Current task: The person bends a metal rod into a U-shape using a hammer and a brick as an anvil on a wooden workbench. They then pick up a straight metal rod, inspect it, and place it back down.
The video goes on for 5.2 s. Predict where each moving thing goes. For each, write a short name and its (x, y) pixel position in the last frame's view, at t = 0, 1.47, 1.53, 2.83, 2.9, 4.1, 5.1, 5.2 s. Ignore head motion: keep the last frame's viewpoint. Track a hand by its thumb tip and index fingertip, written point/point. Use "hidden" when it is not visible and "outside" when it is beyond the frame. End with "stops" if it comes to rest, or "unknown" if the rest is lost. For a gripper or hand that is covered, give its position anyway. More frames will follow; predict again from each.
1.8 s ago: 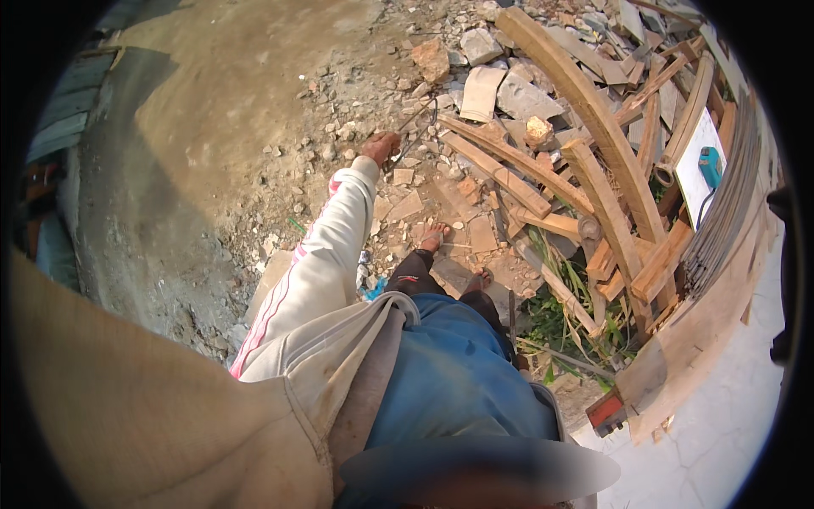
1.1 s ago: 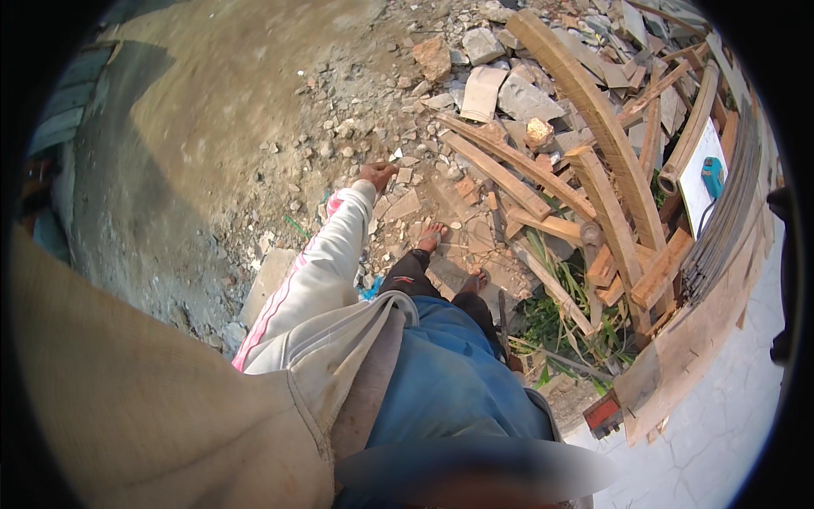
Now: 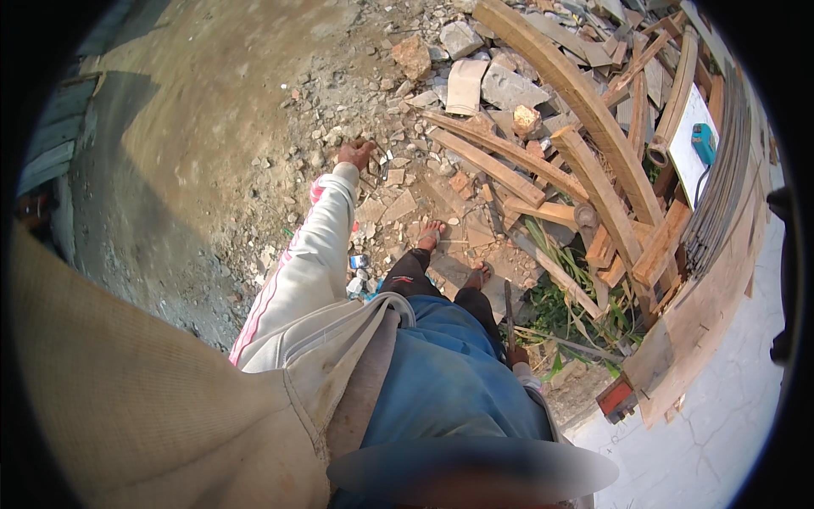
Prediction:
rectangular bent rebar loop: hidden hidden hidden (439, 196) (439, 196) (438, 188) (439, 229) (459, 249)
thin bent rebar loop: (369, 144) (368, 127) (373, 131) (382, 206) (381, 207) (350, 205) hidden hidden
straight steel bending bar: (509, 316) (509, 312) (509, 312) (486, 266) (484, 263) (430, 211) stops
left hand: (373, 143)/(370, 145) (367, 148)/(357, 136) (372, 155)/(358, 140) (356, 212)/(355, 209) (346, 216)/(349, 217) (323, 233)/(320, 236) (395, 202)/(411, 199) (419, 182)/(438, 178)
right hand: (503, 345)/(507, 351) (502, 344)/(508, 348) (502, 343)/(508, 348) (490, 306)/(498, 308) (488, 297)/(495, 298) (452, 214)/(459, 211) (484, 273)/(471, 271) (496, 308)/(482, 303)

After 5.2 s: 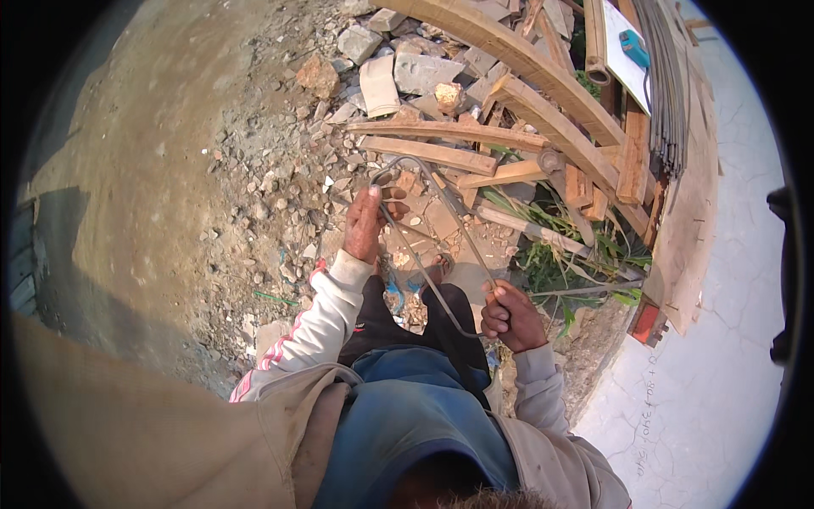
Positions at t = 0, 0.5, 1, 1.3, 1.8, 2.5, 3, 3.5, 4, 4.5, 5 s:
rectangular bent rebar loop: (439, 244) (694, 313) (669, 278) (664, 274) (662, 273) (658, 270) (661, 271) (672, 284) stops
left hand: (371, 191)/(389, 180) (717, 232)/(707, 220) (686, 203)/(680, 185) (678, 204)/(674, 190) (676, 209)/(675, 197) (678, 214)/(673, 204) (685, 222)/(682, 211) (617, 197)/(608, 190) (451, 263)/(443, 258) (414, 226)/(411, 214) (409, 182)/(415, 171)
right hand: (501, 289)/(484, 289) (673, 357)/(666, 350) (667, 315)/(661, 314) (662, 314)/(659, 312) (662, 312)/(659, 310) (657, 310)/(653, 314) (696, 253)/(692, 253) (691, 242)/(685, 242) (583, 320)/(573, 312) (471, 236)/(477, 222) (465, 221)/(472, 206)

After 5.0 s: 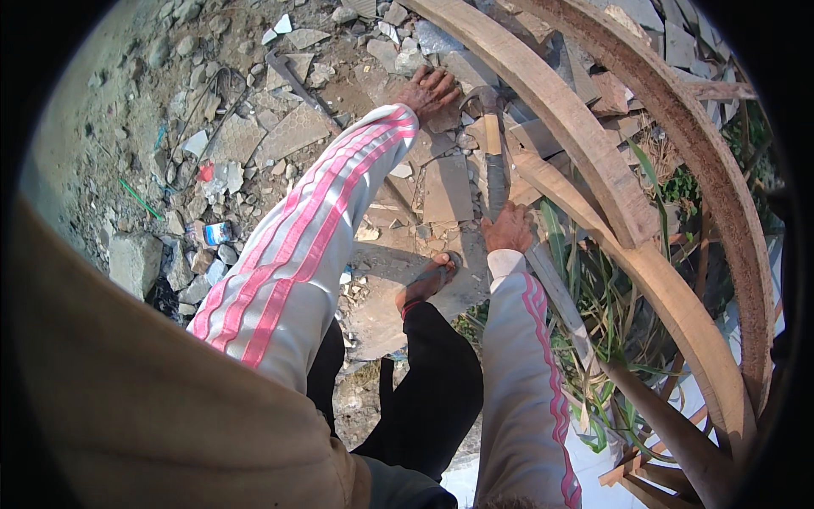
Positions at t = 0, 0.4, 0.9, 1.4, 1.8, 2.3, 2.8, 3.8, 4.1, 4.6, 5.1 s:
claw hammer with black-wrapped handle: (495, 155) (503, 167) hidden hidden hidden hidden hidden hidden (709, 499) (706, 504) hidden
broken brick chunk: (440, 112) (382, 159) (78, 318) hidden hidden outside outside stops
left hand: (435, 99)/(458, 86) (365, 185)/(366, 137) (59, 346)/(80, 293) unknown
right hand: (483, 224)/(511, 208) (502, 217)/(523, 187) unknown

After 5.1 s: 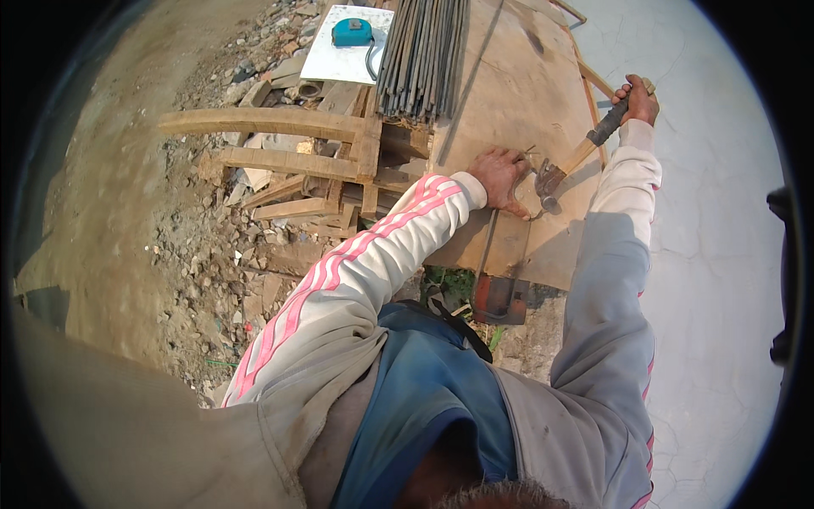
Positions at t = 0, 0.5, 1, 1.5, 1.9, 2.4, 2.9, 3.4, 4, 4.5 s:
claw hammer with black-wrapped handle: (593, 141) (619, 188) (643, 226) (608, 152) (563, 113) (538, 97) (546, 94) (573, 119) (683, 259) (652, 227)
broken brick chunk: (528, 195) (515, 185) (530, 194) (525, 186) (531, 178) (538, 174) (537, 174) (528, 182) (548, 192) (548, 192)
left hand: (525, 218)/(528, 166) (520, 181)/(526, 145) (539, 166)/(528, 137) (507, 206)/(504, 150) (522, 196)/(506, 147) (527, 193)/(505, 147) (528, 195)/(505, 151) (518, 203)/(509, 149) (554, 185)/(551, 175) (512, 172)/(508, 177)
right hand: (624, 72)/(631, 80) (701, 114)/(701, 119) (702, 121)/(697, 124) (640, 60)/(636, 62) (575, 31)/(576, 39) (533, 18)/(537, 26) (542, 16)/(545, 22) (593, 26)/(594, 30) (750, 206)/(743, 197) (705, 182)/(700, 184)

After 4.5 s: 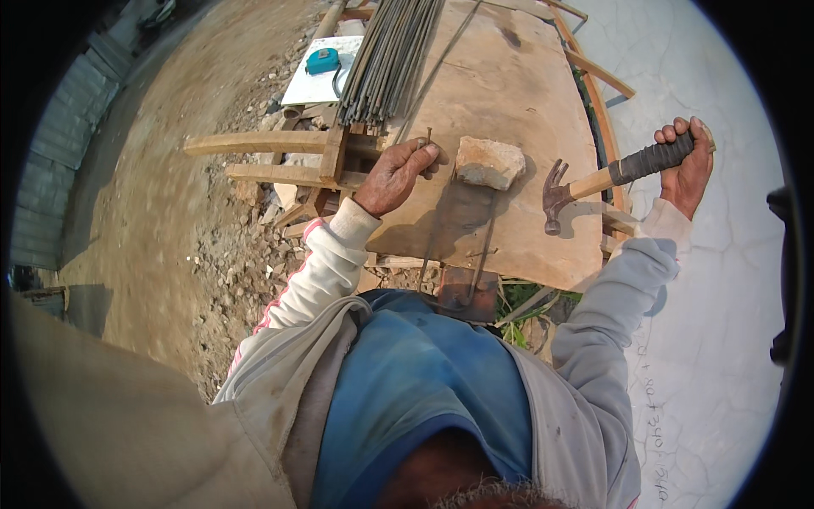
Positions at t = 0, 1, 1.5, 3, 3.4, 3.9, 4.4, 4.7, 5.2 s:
claw hammer with black-wrapped handle: (616, 174) (578, 219) (572, 224) stops
broken brick chunk: (490, 163) (490, 163) (490, 163) (434, 171) (397, 184) stops
left hand: (436, 148)/(445, 157) (407, 185)/(414, 207) (409, 209)/(413, 230) (387, 274)/(398, 288) (381, 270)/(391, 282) (430, 283)/(426, 304) (428, 288)/(433, 303) stops
right hand: (693, 119)/(689, 125) (639, 242)/(635, 249) (642, 243)/(654, 248) (453, 202)/(443, 142) (413, 205)/(414, 154) (518, 253)/(522, 250) (477, 249)/(482, 252) (478, 250)/(482, 253) (481, 254)/(488, 255)

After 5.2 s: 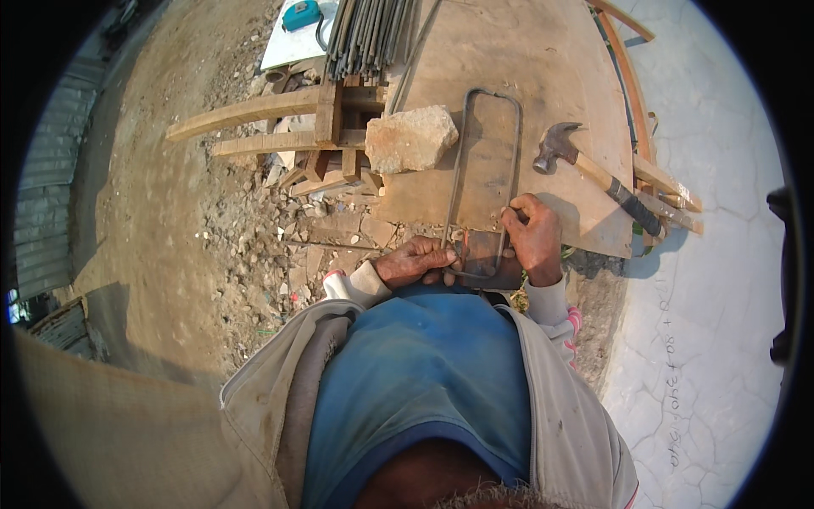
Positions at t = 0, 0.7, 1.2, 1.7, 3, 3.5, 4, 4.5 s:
claw hammer with black-wrapped handle: (603, 179) (603, 179) (603, 179) (603, 179) (598, 176) (598, 165) (587, 130) (587, 131)
small steel nail: hidden hidden (395, 207) (442, 174) (515, 88) stops
left hand: (452, 253)/(457, 270) (453, 256)/(455, 272) (372, 166)/(418, 177) (397, 105)/(437, 108) (517, 99)/(512, 96) stops
right hand: (506, 213)/(513, 212) (509, 210)/(513, 216) (470, 194)/(473, 194) (448, 196)/(455, 209) (594, 189)/(606, 174) (580, 175)/(586, 162) (577, 141)/(591, 107) (578, 143)/(592, 111)

